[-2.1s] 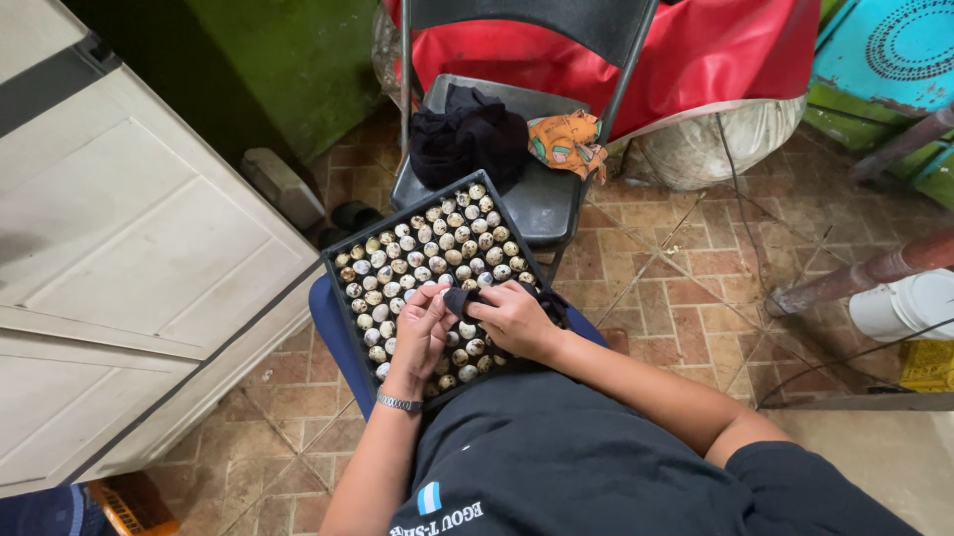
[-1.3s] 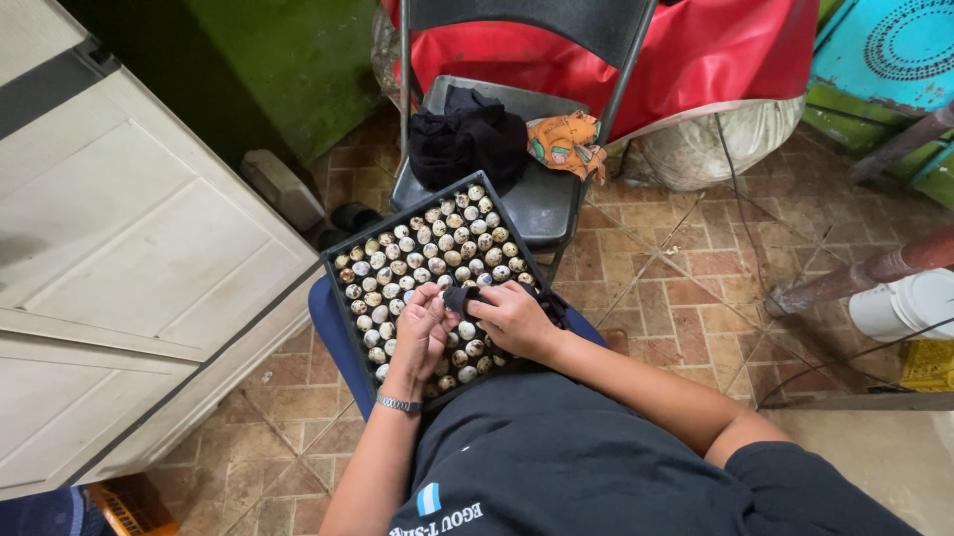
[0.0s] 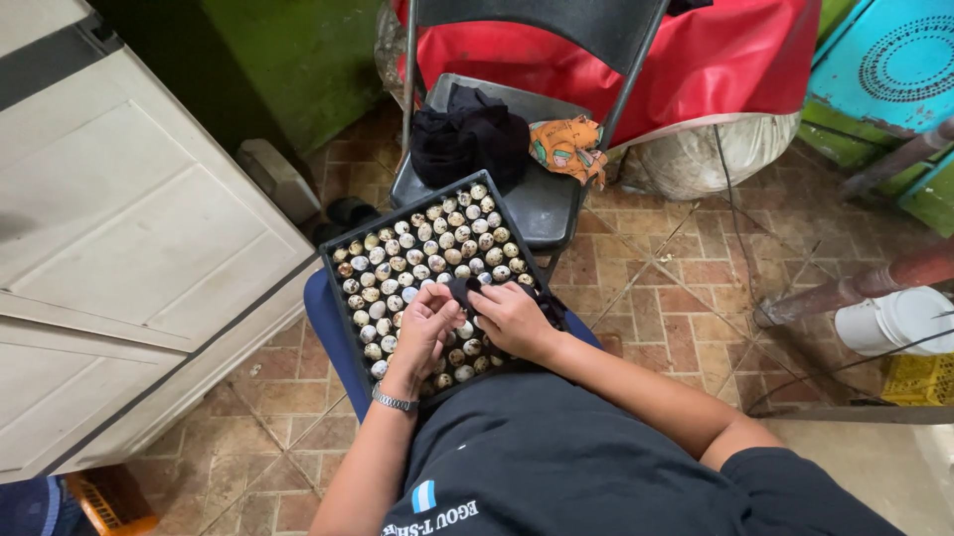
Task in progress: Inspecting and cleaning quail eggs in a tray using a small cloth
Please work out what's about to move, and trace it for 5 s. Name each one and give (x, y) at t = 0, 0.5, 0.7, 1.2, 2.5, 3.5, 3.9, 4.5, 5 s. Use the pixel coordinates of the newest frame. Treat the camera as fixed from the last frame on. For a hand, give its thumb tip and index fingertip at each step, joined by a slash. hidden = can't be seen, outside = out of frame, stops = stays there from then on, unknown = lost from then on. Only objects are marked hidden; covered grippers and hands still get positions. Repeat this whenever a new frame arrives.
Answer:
left hand: (456, 301)/(449, 292) (452, 296)/(452, 285) (440, 291)/(445, 279) (442, 292)/(447, 283) (437, 290)/(443, 279) (448, 297)/(453, 278) stops

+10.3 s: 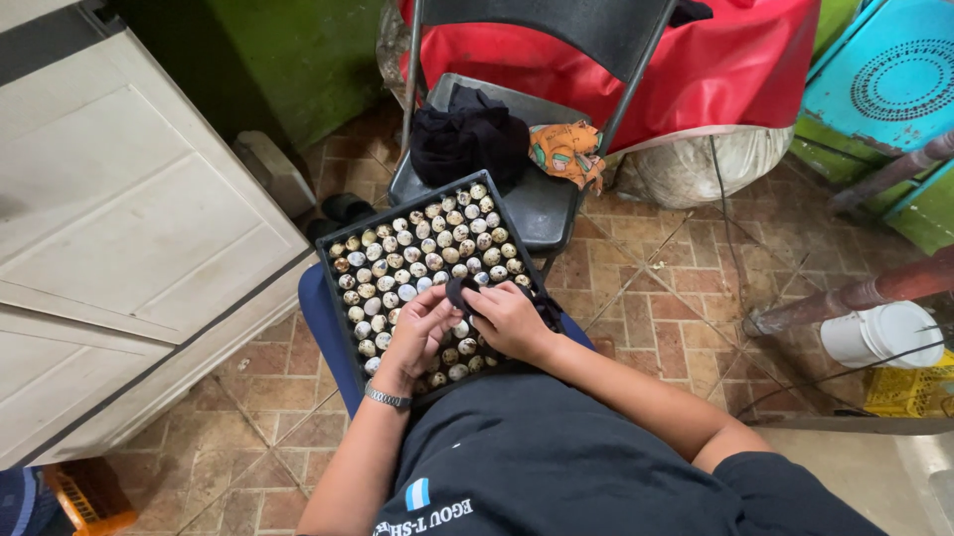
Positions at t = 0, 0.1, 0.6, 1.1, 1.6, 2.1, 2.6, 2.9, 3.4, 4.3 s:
left hand: (453, 299)/(458, 288) (445, 293)/(450, 279) (451, 297)/(455, 286) (437, 292)/(443, 281) (436, 293)/(442, 279) (434, 291)/(440, 280) (441, 291)/(447, 284) (434, 291)/(442, 282) (447, 295)/(453, 289) (449, 295)/(454, 285)
right hand: (473, 311)/(459, 291) (473, 311)/(460, 294) (475, 311)/(466, 296) (474, 315)/(464, 301) (473, 318)/(464, 301) (471, 321)/(460, 306) (471, 320)/(459, 304) (470, 321)/(459, 312) (471, 317)/(459, 304) (472, 316)/(460, 302)

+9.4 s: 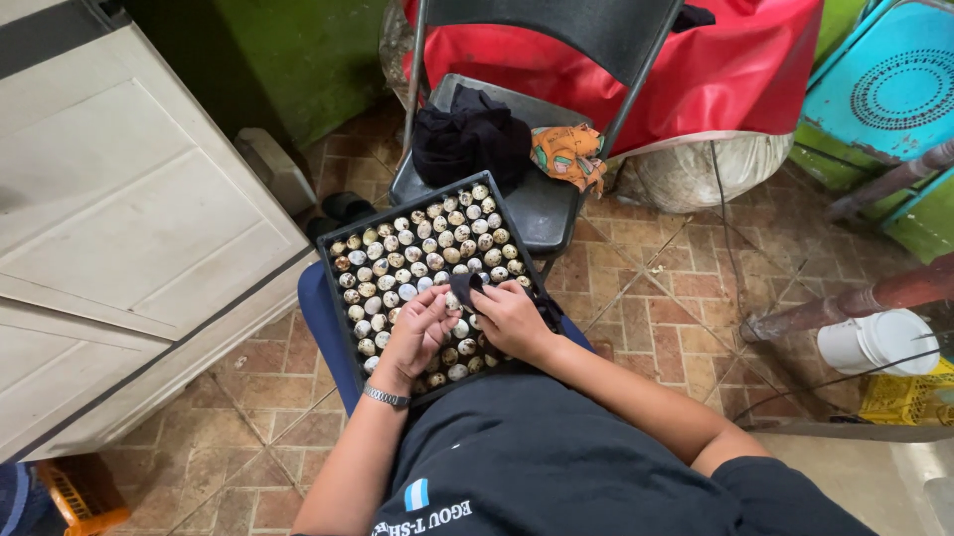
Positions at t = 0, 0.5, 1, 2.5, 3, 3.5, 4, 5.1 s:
small black cloth: (464, 286) (449, 306) (451, 307) (459, 292) (454, 296) (459, 290) (449, 305) (452, 297)
right hand: (477, 309)/(465, 296) (473, 318)/(463, 316) (470, 318)/(462, 319) (470, 313)/(462, 298) (470, 319)/(461, 305) (472, 312)/(462, 297) (475, 316)/(462, 313) (471, 318)/(459, 303)

